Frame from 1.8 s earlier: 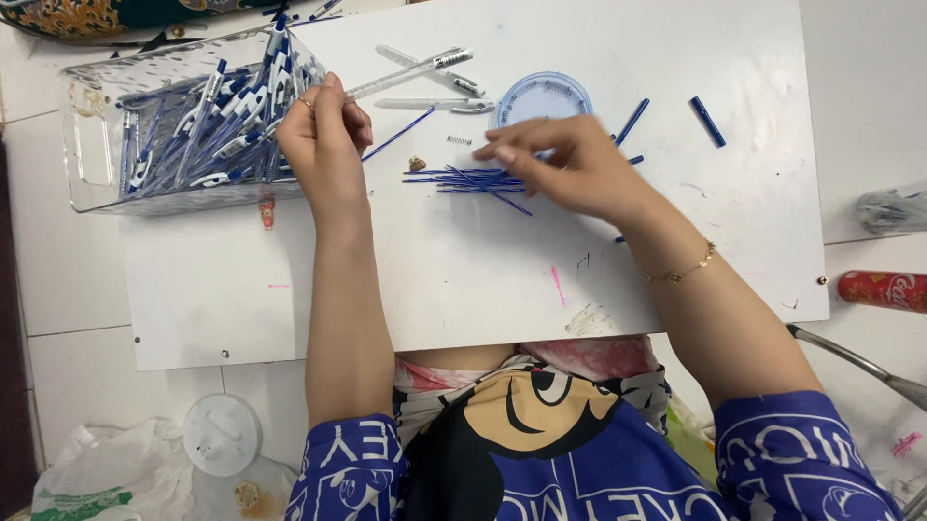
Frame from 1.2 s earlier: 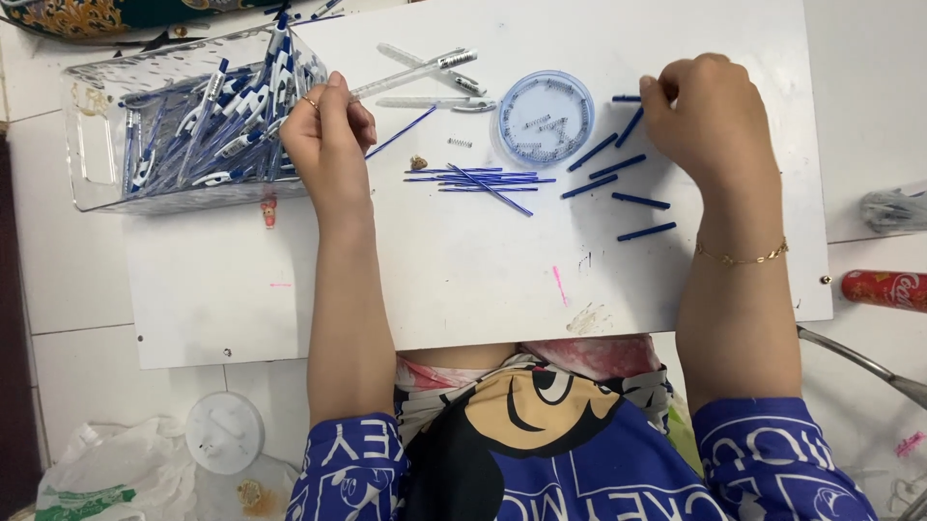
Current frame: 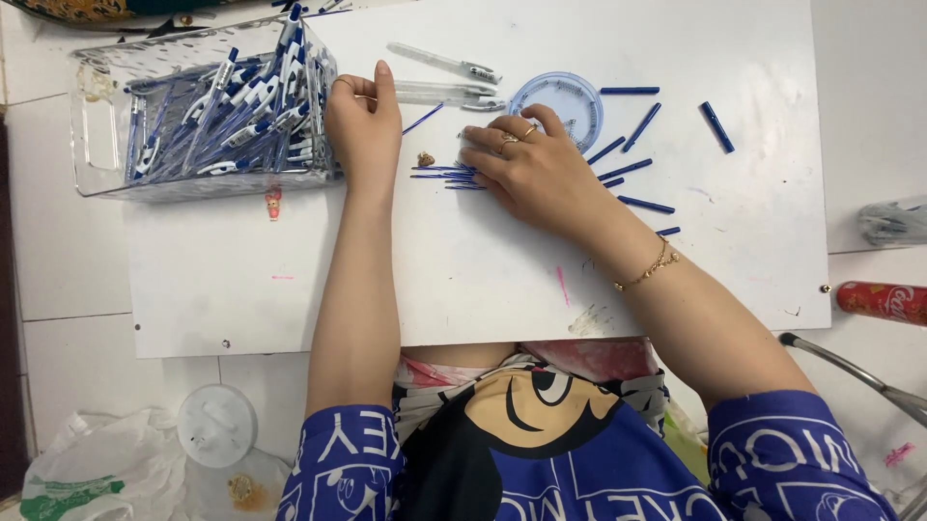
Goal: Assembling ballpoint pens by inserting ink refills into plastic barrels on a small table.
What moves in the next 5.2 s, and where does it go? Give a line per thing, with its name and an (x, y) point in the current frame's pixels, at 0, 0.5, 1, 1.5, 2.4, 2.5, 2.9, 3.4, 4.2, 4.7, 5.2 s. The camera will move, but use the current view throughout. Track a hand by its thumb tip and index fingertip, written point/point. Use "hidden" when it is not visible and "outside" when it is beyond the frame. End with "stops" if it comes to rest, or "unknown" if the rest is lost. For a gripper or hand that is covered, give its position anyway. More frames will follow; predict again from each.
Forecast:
clear pen barrel with white clip: hidden hidden hidden (264, 140) (432, 142) (439, 144) (393, 120) (413, 124) (449, 112) (453, 114) (487, 137)
blue ink refill: hidden hidden hidden hidden hidden hidden (494, 111) (530, 95) (626, 50) (618, 59) (564, 101)
left hand: (382, 67)/(379, 96) (205, 107)/(194, 90) (259, 123)/(248, 107) (293, 134)/(283, 128) (514, 128)/(518, 112) (523, 136)/(516, 116) (462, 110)/(464, 93) (480, 106)/(479, 90) (482, 121)/(515, 89) (475, 127)/(512, 94) (524, 136)/(548, 112)
right hand: (480, 170)/(467, 152) (481, 167)/(480, 165) (526, 130)/(514, 123) (544, 102)/(544, 108) (519, 123)/(510, 140) (522, 125)/(518, 147) (626, 62)/(602, 86) (544, 122)/(563, 88) (631, 29)/(622, 50) (613, 42)/(615, 60) (561, 93)/(565, 109)

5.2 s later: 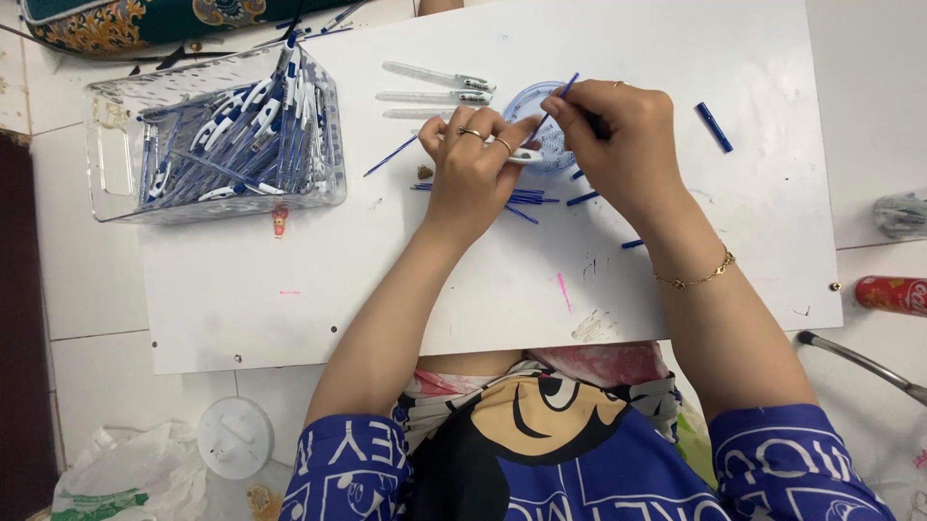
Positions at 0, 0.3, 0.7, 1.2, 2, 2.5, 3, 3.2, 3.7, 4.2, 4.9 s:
clear pen barrel with white clip: (481, 148) (481, 150) (469, 156) (389, 163) (444, 132) (438, 137) (436, 119) (434, 115) stops
blue ink refill: (552, 110) (568, 95) (540, 109) (440, 168) hidden hidden hidden hidden hidden hidden hidden
clear pen barrel with white clip: hidden hidden hidden hidden hidden hidden hidden hidden hidden (293, 136) (459, 144)
left hand: (517, 145)/(539, 120) (523, 149)/(534, 117) (516, 147)/(526, 142) (404, 172)/(426, 164) (413, 158)/(448, 101) (451, 145)/(461, 92) (443, 126)/(433, 108) (441, 121)/(427, 63) (456, 119)/(457, 83) (312, 135)/(306, 125) (444, 129)/(483, 105)
right hand: (548, 102)/(553, 118) (560, 84)/(564, 97) (530, 116)/(529, 119) (632, 74)/(641, 107) (615, 87)/(641, 90) (609, 88)/(636, 86) (610, 90)/(633, 89) (610, 89)/(632, 88) (609, 93)/(632, 90) (616, 88)/(631, 91) (539, 163)/(532, 188)

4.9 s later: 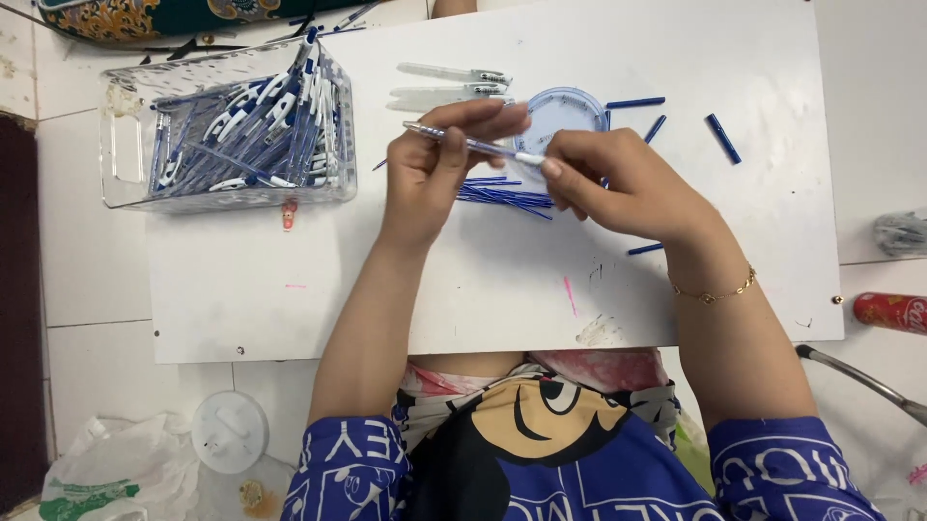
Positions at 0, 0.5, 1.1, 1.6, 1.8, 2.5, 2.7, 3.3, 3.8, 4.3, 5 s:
clear pen barrel with white clip: (471, 143) (418, 106) (424, 108) (445, 114) (437, 106) (458, 129) (422, 114) (392, 100) (408, 103) (408, 88) (408, 83)
blue pen plunger tube: hidden (630, 84) (622, 109) hidden hidden hidden hidden hidden hidden hidden hidden
blue ink refill: (478, 146) (556, 87) (562, 106) (589, 98) (604, 79) (621, 81) (590, 90) (487, 235) stops
left hand: (458, 127)/(496, 106) (390, 98)/(431, 113) (385, 95)/(422, 113) (412, 102)/(442, 120) (402, 97)/(436, 111) (480, 119)/(478, 138) (432, 103)/(441, 125) (374, 88)/(395, 102) (395, 96)/(404, 103) (392, 76)/(406, 111) (290, 118)/(283, 135)
right hand: (549, 164)/(541, 189) (663, 58)/(669, 124) (605, 121)/(624, 86) (604, 89)/(602, 94) (648, 58)/(636, 70) (637, 46)/(630, 60) (610, 67)/(602, 77) (533, 138)/(531, 136) (636, 98)/(651, 104) (628, 92)/(637, 101) (617, 92)/(627, 104)

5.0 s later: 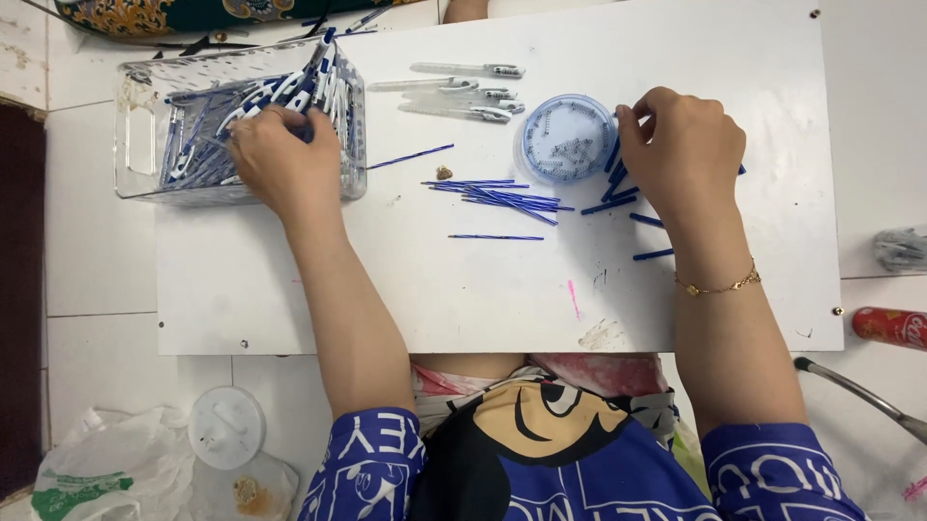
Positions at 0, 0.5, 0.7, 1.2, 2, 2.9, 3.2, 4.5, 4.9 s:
clear pen barrel with white clip: (290, 123) (271, 63) (327, 80) (476, 125) (476, 123) (501, 160) (465, 168) (438, 124) (438, 124)
blue pen plunger tube: hidden (250, 20) (362, 39) (670, 91) (688, 92) (643, 112) (656, 124) hidden hidden
blue ink refill: hidden hidden hidden (595, 97) (612, 121) hidden hidden hidden hidden
clear pen barrel with white clip: hidden hidden hidden hidden hidden hidden hidden (289, 131) (294, 93)
left hand: (311, 114)/(303, 130) (284, 91)/(283, 96) (419, 102)/(425, 84) (492, 115)/(490, 105) (490, 124)/(502, 121) (508, 169)/(508, 161) (477, 176)/(474, 162) (299, 156)/(282, 124) (301, 90)/(287, 72)
right hand: (632, 106)/(642, 118) (633, 101)/(645, 116) (617, 95)/(589, 118) (705, 65)/(680, 104) (728, 50)/(709, 102) (668, 76)/(655, 124) (662, 135)/(662, 164) (645, 110)/(667, 141) (642, 96)/(659, 130)

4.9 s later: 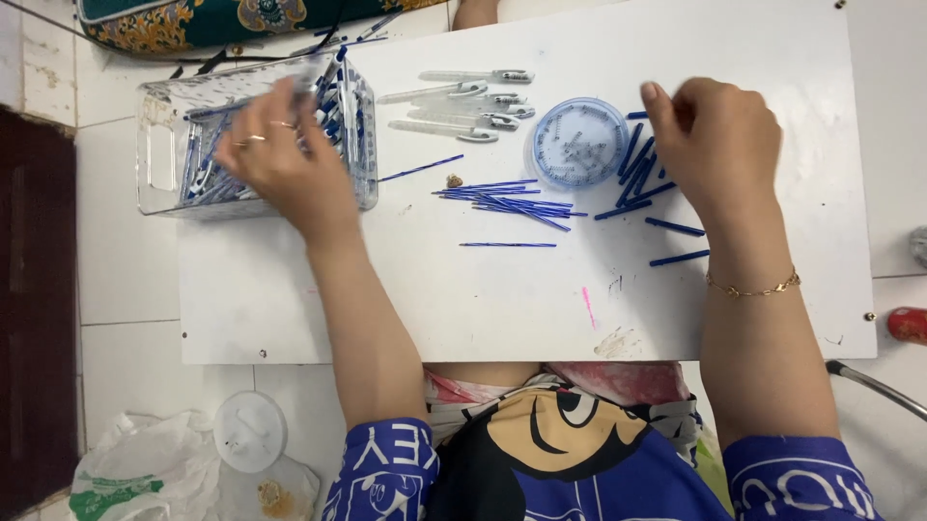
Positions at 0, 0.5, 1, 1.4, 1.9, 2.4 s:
clear pen barrel with white clip: (297, 98) (494, 153) (482, 139) (503, 192) (495, 205) (441, 182)
blue pen plunger tube: hidden (634, 118) (714, 77) (694, 94) (652, 108) hidden
blue ink refill: hidden (579, 133) (648, 99) (613, 132) hidden hidden
left hand: (304, 96)/(289, 78) (519, 143)/(529, 122) (487, 143)/(512, 119) (513, 140)/(524, 116) (528, 165)/(531, 159) (466, 182)/(465, 146)
right hand: (653, 89)/(672, 123) (657, 88)/(662, 142) (754, 34)/(734, 81) (731, 40)/(727, 113) (678, 63)/(667, 121) (674, 100)/(704, 141)

